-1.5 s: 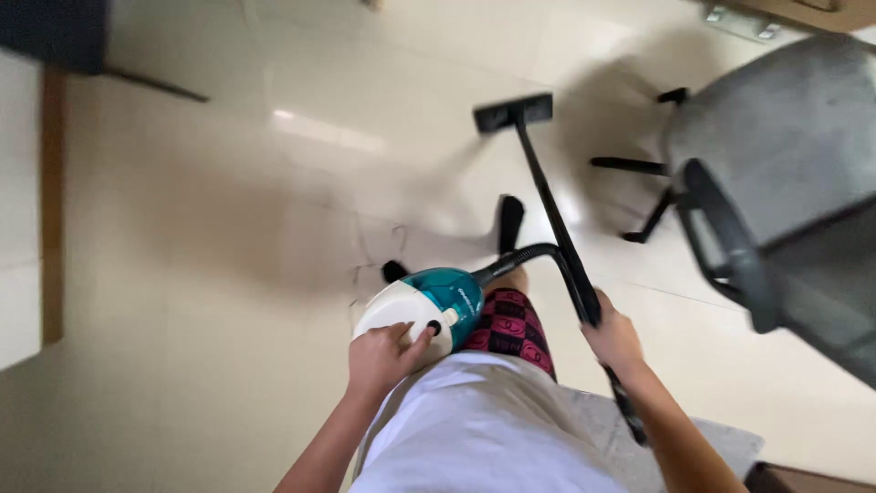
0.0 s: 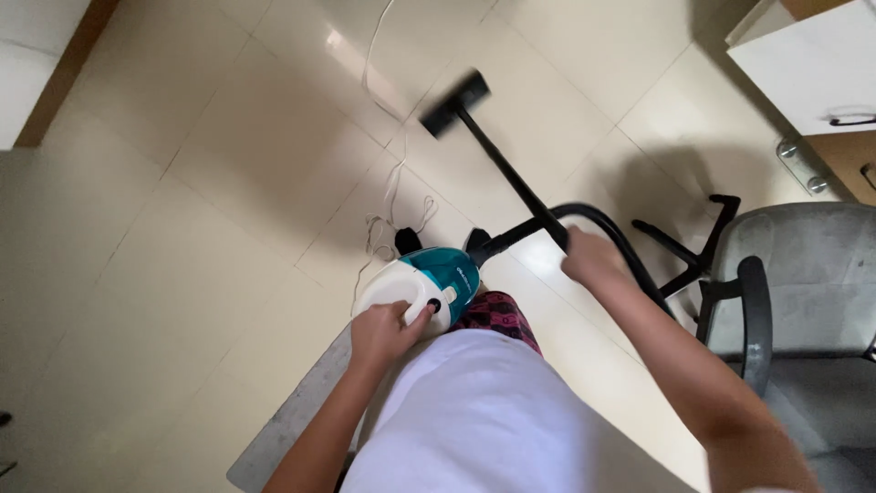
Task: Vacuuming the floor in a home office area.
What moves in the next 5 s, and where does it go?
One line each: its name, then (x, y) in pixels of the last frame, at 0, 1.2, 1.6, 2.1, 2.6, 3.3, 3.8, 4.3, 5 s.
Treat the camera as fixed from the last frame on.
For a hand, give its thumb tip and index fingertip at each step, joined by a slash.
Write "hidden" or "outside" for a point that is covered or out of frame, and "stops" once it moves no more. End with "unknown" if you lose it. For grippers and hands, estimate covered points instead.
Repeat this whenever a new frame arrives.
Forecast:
teal and white vacuum cleaner: (419, 290) (324, 251) (322, 146) (214, 90) (84, 43) outside outside outside (4, 305)
black vacuum wand with floor nozzle: (517, 181) (436, 130) (307, 41) (134, 48) (24, 12) outside outside outside outside
dark blue-gray dining chair: outside outside outside outside outside outside outside outside (62, 43)
left hand: (430, 308)/(407, 322) (338, 246)/(324, 255) (302, 141)/(277, 108) (189, 83)/(155, 43) (45, 26)/outside outside outside outside outside
right hand: (573, 261)/(571, 239) (453, 159)/(457, 155) (337, 74)/(323, 45) (137, 68)/(123, 37) outside outside outside outside outside

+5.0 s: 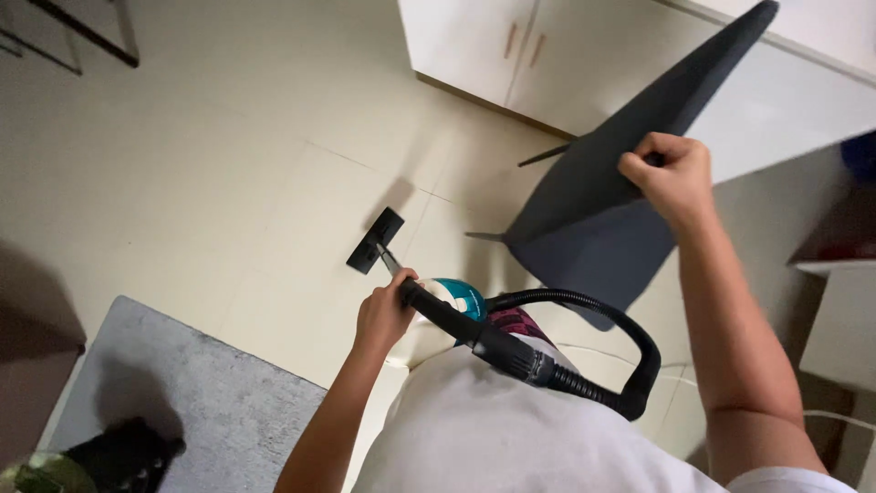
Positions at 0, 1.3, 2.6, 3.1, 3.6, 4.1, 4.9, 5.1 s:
teal and white vacuum cleaner: (438, 312) (370, 272) (339, 223) (340, 194) (347, 183) (347, 167) (310, 172) (314, 152)
black vacuum wand with floor nozzle: (402, 279) (315, 266) (295, 211) (291, 184) (303, 175) (304, 160) (320, 126) (351, 105)
dark blue-gray dining chair: (609, 205) outside outside outside outside outside outside outside
left hand: (421, 290)/(415, 281) (340, 273)/(326, 261) (310, 231)/(300, 210) (317, 196)/(305, 180) (325, 186)/(315, 171) (324, 173)/(314, 156) (334, 176)/(328, 138) (336, 160)/(324, 141)
right hand: (628, 160)/(634, 168) outside outside (214, 47)/(208, 38) outside outside (332, 169)/(352, 148) (364, 139)/(374, 127)

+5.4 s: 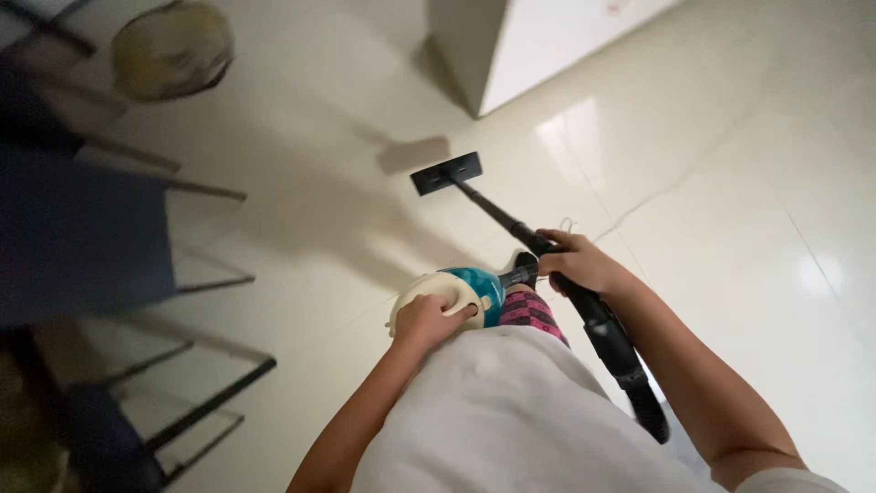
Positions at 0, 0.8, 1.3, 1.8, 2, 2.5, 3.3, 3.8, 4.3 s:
teal and white vacuum cleaner: (449, 301) (472, 234) (487, 181) (600, 110) (664, 81) (712, 29) (750, 57) (789, 80) (773, 55)
black vacuum wand with floor nozzle: (509, 223) (632, 184) (657, 162) (770, 106) (801, 93) (802, 77) (868, 78) outside outside
left hand: (477, 309)/(448, 320) (485, 255)/(444, 255) (497, 209)/(464, 202) (616, 121)/(576, 120) (681, 85)/(637, 95) (732, 37)/(687, 43) (774, 56)/(722, 65) (814, 83)/(762, 94) (796, 56)/(751, 71)
right hand: (542, 270)/(534, 238) (627, 220)/(634, 204) (643, 195)/(660, 189) (760, 128)/(771, 128) (792, 109)/(799, 109) (782, 92)/(792, 93) (847, 117)/outside outside outside

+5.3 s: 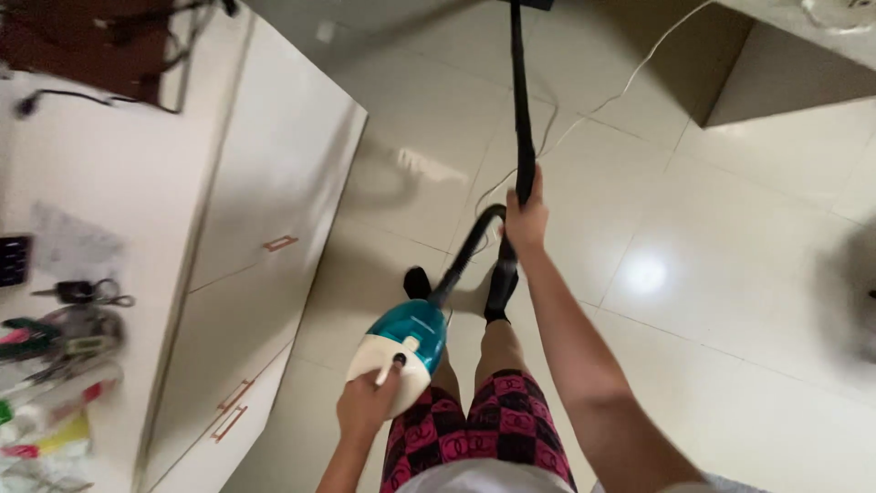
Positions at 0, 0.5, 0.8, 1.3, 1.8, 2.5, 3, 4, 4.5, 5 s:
teal and white vacuum cleaner: (400, 356) (403, 290) (402, 288) (406, 299) (412, 296) (427, 305) (458, 312) (470, 309) (476, 322) (474, 373)
black vacuum wand with floor nozzle: (523, 116) (508, 119) (507, 110) (513, 125) (515, 148) (550, 179) (599, 147) (635, 133) (638, 119) (578, 263)
left hand: (398, 367)/(390, 377) (409, 302)/(399, 321) (401, 302)/(394, 316) (404, 313)/(395, 328) (410, 310)/(403, 322) (424, 320)/(411, 329) (459, 336)/(443, 343) (469, 330)/(455, 346) (478, 343)/(462, 352) (481, 391)/(467, 400)
right hand: (512, 193)/(539, 164) (493, 185)/(517, 169) (491, 156)/(509, 146) (498, 172)/(504, 177) (496, 215)/(503, 220) (535, 282)/(539, 288) (579, 167)/(592, 173) (617, 160)/(654, 135) (629, 121)/(641, 107) (636, 393)/(653, 342)

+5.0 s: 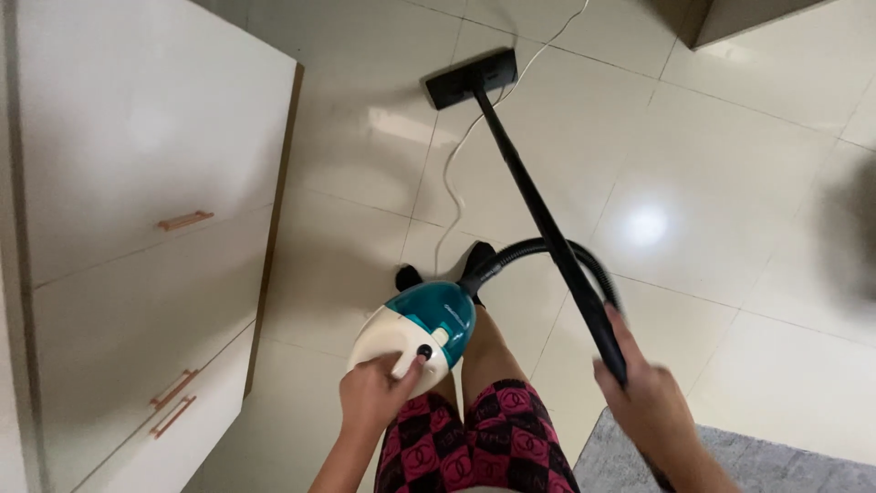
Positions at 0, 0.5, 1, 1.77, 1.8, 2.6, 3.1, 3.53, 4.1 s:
black vacuum wand with floor nozzle: (538, 212) (493, 106) (480, 101) (442, 89) (438, 88) (433, 81) (442, 80) (467, 120) (478, 98)
left hand: (420, 357)/(406, 369) (417, 357)/(409, 365) (422, 359)/(412, 374) (420, 349)/(415, 370) (421, 349)/(415, 370) (419, 351)/(412, 372) (423, 354)/(414, 373) (418, 352)/(413, 371) (434, 358)/(419, 381)
right hand: (594, 361)/(617, 303) (526, 183)/(528, 127) (541, 180)/(532, 123) (492, 152)/(475, 94) (485, 147)/(467, 90) (464, 129)/(455, 73) (470, 136)/(465, 81) (524, 218)/(526, 161) (498, 169)/(494, 116)

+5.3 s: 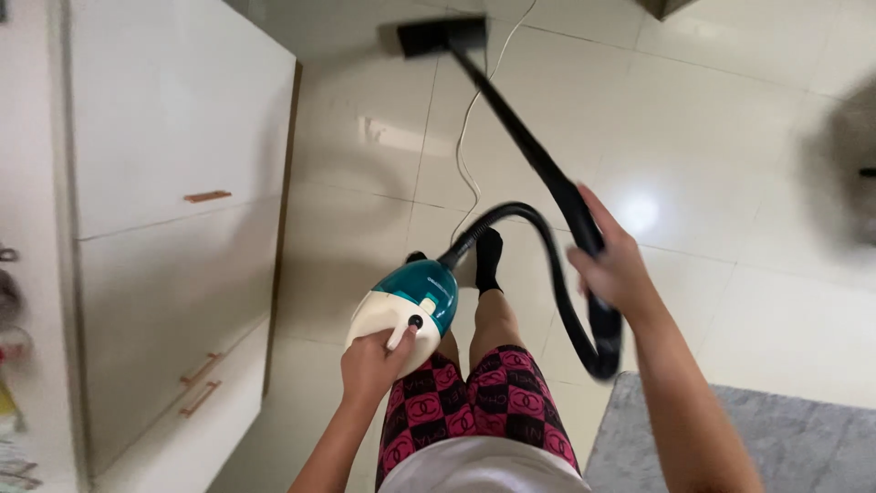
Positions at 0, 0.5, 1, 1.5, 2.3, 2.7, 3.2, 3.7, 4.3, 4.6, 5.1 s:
teal and white vacuum cleaner: (405, 314) (426, 358) (486, 338) (546, 311) (509, 250) (545, 227) (546, 224) (542, 232) (532, 232) (536, 230) (520, 236)
black vacuum wand with floor nozzle: (531, 148) (600, 316) (662, 246) (748, 123) (708, 73) outside (725, 28) (703, 32) (679, 36) (668, 38) (645, 13)
left hand: (412, 329)/(403, 339) (438, 378)/(417, 377) (500, 359)/(477, 359) (561, 330)/(530, 344) (524, 265)/(499, 278) (558, 249)/(536, 257) (557, 244)/(537, 252) (554, 253)/(536, 277) (546, 252)/(527, 265) (551, 249)/(532, 267) (531, 255)/(518, 274)
right hand: (574, 254)/(582, 186) (635, 460)/(666, 389) (670, 336)/(685, 298) (751, 184)/(767, 145) (702, 143)/(727, 106) outside (719, 66)/(744, 26) (685, 47)/(678, 62) (678, 27)/(680, 25) (662, 90)/(687, 45) outside

